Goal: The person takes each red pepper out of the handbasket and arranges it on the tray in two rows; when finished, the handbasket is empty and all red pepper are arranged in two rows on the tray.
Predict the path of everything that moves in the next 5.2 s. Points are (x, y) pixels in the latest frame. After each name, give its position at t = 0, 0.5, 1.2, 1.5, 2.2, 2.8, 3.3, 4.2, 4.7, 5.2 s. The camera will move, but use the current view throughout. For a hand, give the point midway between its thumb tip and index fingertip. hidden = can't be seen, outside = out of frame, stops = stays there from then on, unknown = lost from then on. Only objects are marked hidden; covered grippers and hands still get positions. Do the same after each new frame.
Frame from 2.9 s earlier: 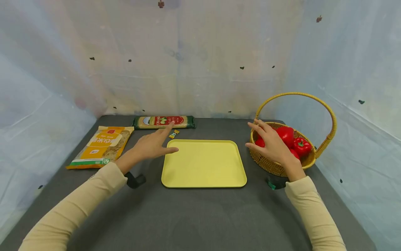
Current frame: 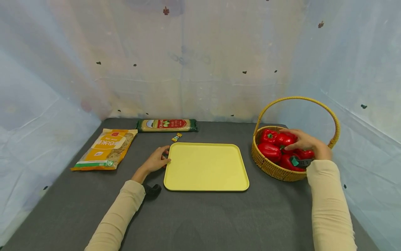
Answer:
red bell pepper: (286, 140) (286, 139) (270, 132) (252, 130) (216, 133) (199, 138) (191, 139) (185, 143) stops
right hand: (280, 140) (284, 137) (272, 130) (253, 130) (218, 132) (201, 135) (193, 136) (187, 137) (186, 138) (185, 142)

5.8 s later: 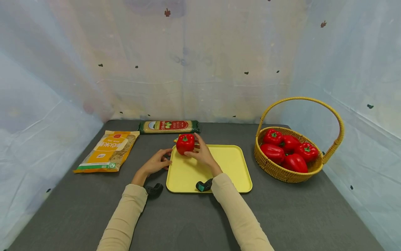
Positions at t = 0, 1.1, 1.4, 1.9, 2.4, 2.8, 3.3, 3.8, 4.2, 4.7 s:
red bell pepper: (273, 137) (273, 137) (273, 137) (273, 137) (273, 137) (273, 137) (273, 137) (275, 136) (279, 128) (258, 130)
right hand: (188, 142) (221, 130) (246, 128) (270, 122) (276, 125) (274, 131) (274, 135) (276, 131) (282, 124) (263, 126)

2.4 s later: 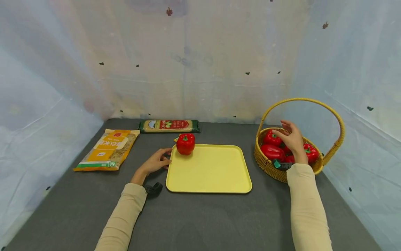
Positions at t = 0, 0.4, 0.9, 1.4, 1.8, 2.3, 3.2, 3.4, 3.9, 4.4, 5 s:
red bell pepper: (273, 138) (273, 138) (273, 138) (275, 136) (279, 129) (259, 131) (218, 140) (215, 142) stops
right hand: (276, 125) (274, 132) (274, 136) (277, 132) (283, 125) (264, 127) (219, 136) (215, 138) (213, 139) stops

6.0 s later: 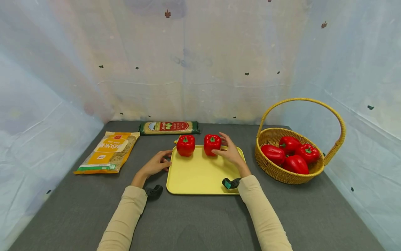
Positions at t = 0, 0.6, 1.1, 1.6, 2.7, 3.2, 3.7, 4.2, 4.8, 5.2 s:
right hand: (214, 142) (224, 134) (251, 126) (276, 122) (280, 135) (271, 141) (270, 144) stops

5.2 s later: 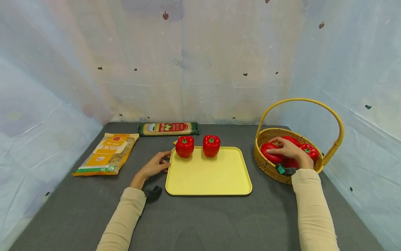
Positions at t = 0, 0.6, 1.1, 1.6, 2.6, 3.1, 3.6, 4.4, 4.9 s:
red bell pepper: (273, 153) (278, 144) (277, 137) (259, 134) (236, 146) stops
right hand: (267, 147) (280, 136) (279, 131) (261, 131) (234, 142) (233, 143) (232, 142) (233, 141) (253, 130)

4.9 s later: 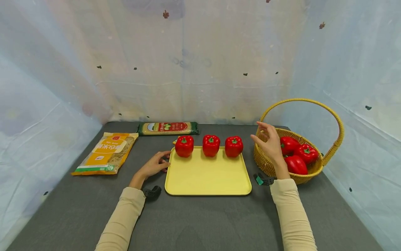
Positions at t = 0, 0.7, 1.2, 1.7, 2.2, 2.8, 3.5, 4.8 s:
red bell pepper: (306, 154) (306, 154) (306, 154) (306, 154) (306, 154) hidden hidden (269, 137)
right hand: (253, 130) (280, 125) (287, 125) (286, 131) (283, 137) (289, 139) (296, 143) (264, 127)

